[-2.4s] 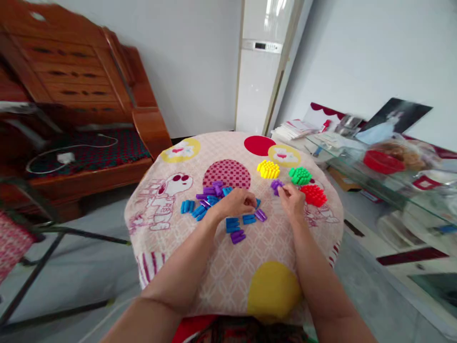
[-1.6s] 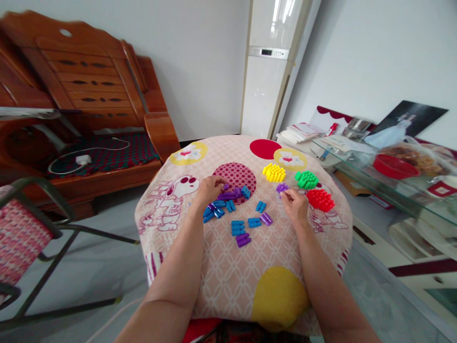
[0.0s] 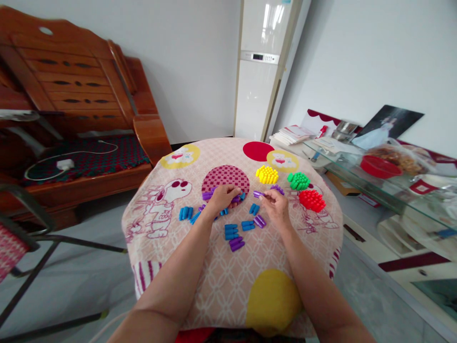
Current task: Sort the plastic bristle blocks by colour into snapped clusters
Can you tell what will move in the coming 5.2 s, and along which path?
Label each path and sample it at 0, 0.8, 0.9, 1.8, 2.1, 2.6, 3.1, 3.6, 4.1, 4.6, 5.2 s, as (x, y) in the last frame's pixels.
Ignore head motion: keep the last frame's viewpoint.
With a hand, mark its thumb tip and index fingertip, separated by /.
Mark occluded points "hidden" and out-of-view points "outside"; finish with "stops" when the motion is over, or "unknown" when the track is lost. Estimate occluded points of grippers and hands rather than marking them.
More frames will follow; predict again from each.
purple bristle block: (258, 194) (273, 189) (272, 190) (275, 191) hidden hidden hidden hidden hidden hidden hidden
purple bristle block: hidden (236, 194) (236, 194) (249, 197) (254, 193) (271, 186) (270, 188) (271, 188) hidden hidden hidden
purple bristle block: hidden hidden hidden hidden hidden hidden (215, 190) (215, 189) (226, 188) (245, 196) (265, 190)
left hand: (240, 190)/(240, 197) (243, 198)/(247, 197) (244, 197)/(248, 196) (246, 201)/(257, 191) (248, 202)/(255, 187) (233, 187)/(236, 179) (207, 180)/(212, 173) (217, 190)/(218, 181) (231, 193)/(234, 184) (247, 201)/(253, 192) (242, 195)/(246, 188)
right hand: (261, 197)/(262, 198) (272, 192)/(274, 193) (273, 191)/(274, 192) (253, 194)/(251, 197) (260, 193)/(258, 192) (272, 182)/(272, 185) (271, 179)/(270, 183) (253, 201)/(252, 207) (253, 201)/(251, 206) (252, 197)/(248, 197) (267, 191)/(266, 193)

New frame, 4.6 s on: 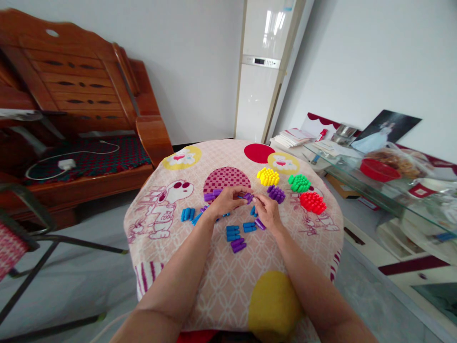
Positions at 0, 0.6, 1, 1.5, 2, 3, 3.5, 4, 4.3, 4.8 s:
purple bristle block: (247, 197) (266, 192) (269, 191) (271, 190) hidden hidden hidden hidden hidden hidden
purple bristle block: hidden hidden hidden (216, 191) (245, 197) (269, 191) (269, 192) (271, 191) hidden hidden
purple bristle block: (233, 196) (233, 196) (233, 196) (233, 196) (233, 196) (233, 196) (233, 196) (233, 194) (248, 200) (274, 195)
left hand: (248, 202)/(254, 193) (243, 197)/(248, 190) (226, 185)/(230, 179) (217, 195)/(218, 186) (243, 200)/(249, 192) (223, 191)/(230, 183) (230, 200)/(238, 193) (233, 196)/(236, 196) (242, 199)/(247, 200) (229, 189)/(233, 186)
right hand: (254, 199)/(249, 198) (268, 193)/(268, 195) (270, 193)/(271, 194) (263, 197)/(263, 200) (251, 199)/(249, 199) (271, 195)/(270, 194) (272, 195)/(272, 193) (261, 198)/(259, 197) (253, 201)/(250, 197) (278, 194)/(277, 193)

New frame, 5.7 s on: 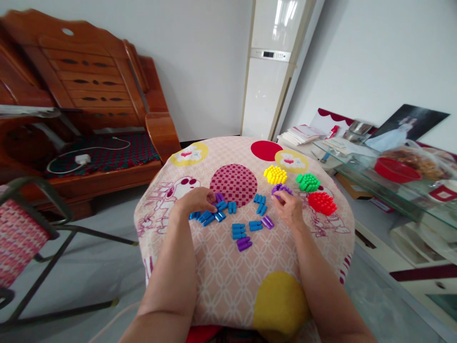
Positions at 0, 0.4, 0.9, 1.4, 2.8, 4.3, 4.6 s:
purple bristle block: (214, 202) (217, 189) (258, 197) (280, 191) (280, 195) hidden hidden
purple bristle block: (219, 197) (219, 197) (219, 197) (219, 197) (221, 195) (265, 188) (273, 189)
left hand: (213, 211)/(214, 205) (216, 185)/(217, 182) (257, 197)/(258, 194) (251, 204)/(255, 200) (223, 199)/(225, 197) (268, 193)/(269, 189) (270, 193)/(272, 189)
right hand: (273, 197)/(272, 197) (270, 198)/(268, 199) (255, 202)/(255, 203) (282, 189)/(281, 191) (288, 190)/(285, 190) (298, 192)/(292, 189) (298, 193)/(292, 189)

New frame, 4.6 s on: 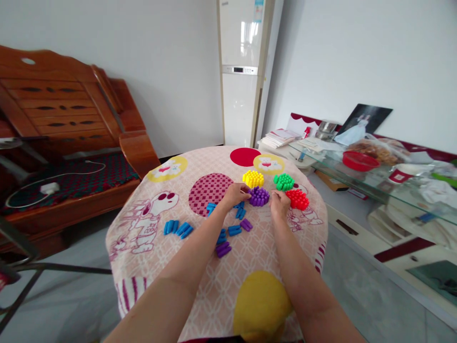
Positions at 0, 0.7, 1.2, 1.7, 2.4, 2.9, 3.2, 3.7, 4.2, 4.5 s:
purple bristle block: (246, 225) (248, 226) (240, 187) (251, 189) (253, 192) hidden hidden hidden hidden hidden
purple bristle block: (224, 250) (224, 250) (224, 250) (224, 250) (224, 250) (227, 225) (244, 197) (248, 201) (250, 201) hidden
left hand: (249, 197)/(251, 193) (246, 233)/(251, 227) (240, 191)/(244, 185) (245, 190)/(254, 188) (227, 244)/(232, 241) (228, 232)/(235, 226) (247, 204)/(247, 197) (248, 209)/(247, 201) (226, 213)/(230, 210) (223, 221)/(229, 217)
right hand: (274, 193)/(269, 191) (274, 193)/(270, 191) (274, 194)/(270, 191) (274, 194)/(269, 191) (274, 194)/(270, 190) (274, 193)/(270, 190) (274, 194)/(271, 190) (274, 194)/(270, 190) (275, 194)/(272, 191) (254, 208)/(252, 208)

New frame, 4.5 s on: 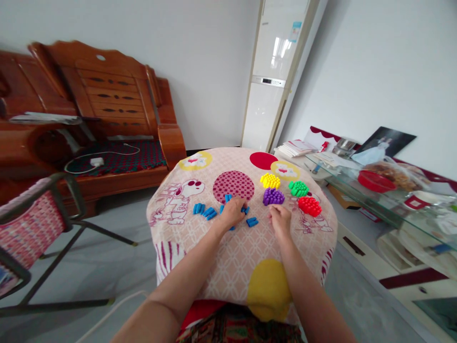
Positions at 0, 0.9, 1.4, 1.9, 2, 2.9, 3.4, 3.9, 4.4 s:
blue bristle block: (199, 209) (203, 206) (260, 213) (273, 216) (281, 216) stops
blue bristle block: hidden hidden hidden (219, 218) (219, 218) (219, 212) (268, 215) (269, 217) (277, 217)
left hand: (241, 211)/(247, 209) (208, 204)/(206, 203) (259, 216)/(256, 208) (258, 224)/(265, 213) (251, 219)/(257, 208) (227, 214)/(225, 201) (267, 222)/(272, 211) (271, 223)/(274, 212) (271, 219)/(280, 210)
right hand: (271, 205)/(267, 205) (268, 219)/(264, 219) (270, 216)/(264, 223) (280, 217)/(278, 216) (288, 217)/(286, 215) stops

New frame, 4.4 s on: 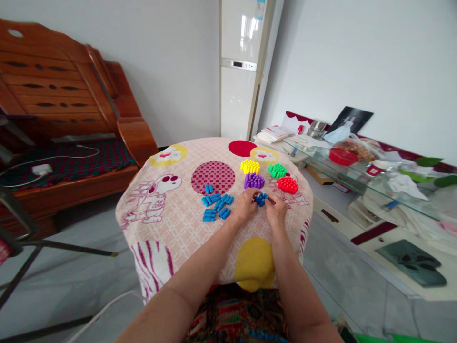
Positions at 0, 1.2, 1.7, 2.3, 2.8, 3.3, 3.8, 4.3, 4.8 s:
blue bristle block: (227, 200) (227, 200) (227, 200) (231, 199) (246, 191) (253, 195) stops
blue bristle block: hidden hidden hidden hidden (216, 198) (216, 198) (216, 198) (218, 195) (245, 202)
left hand: (253, 203)/(261, 193) (217, 196)/(219, 191) (204, 199)/(209, 196) (231, 201)/(234, 195) (244, 193)/(245, 189) (251, 199)/(256, 190) (248, 200)/(254, 188) (219, 197)/(223, 194) (248, 205)/(247, 202)

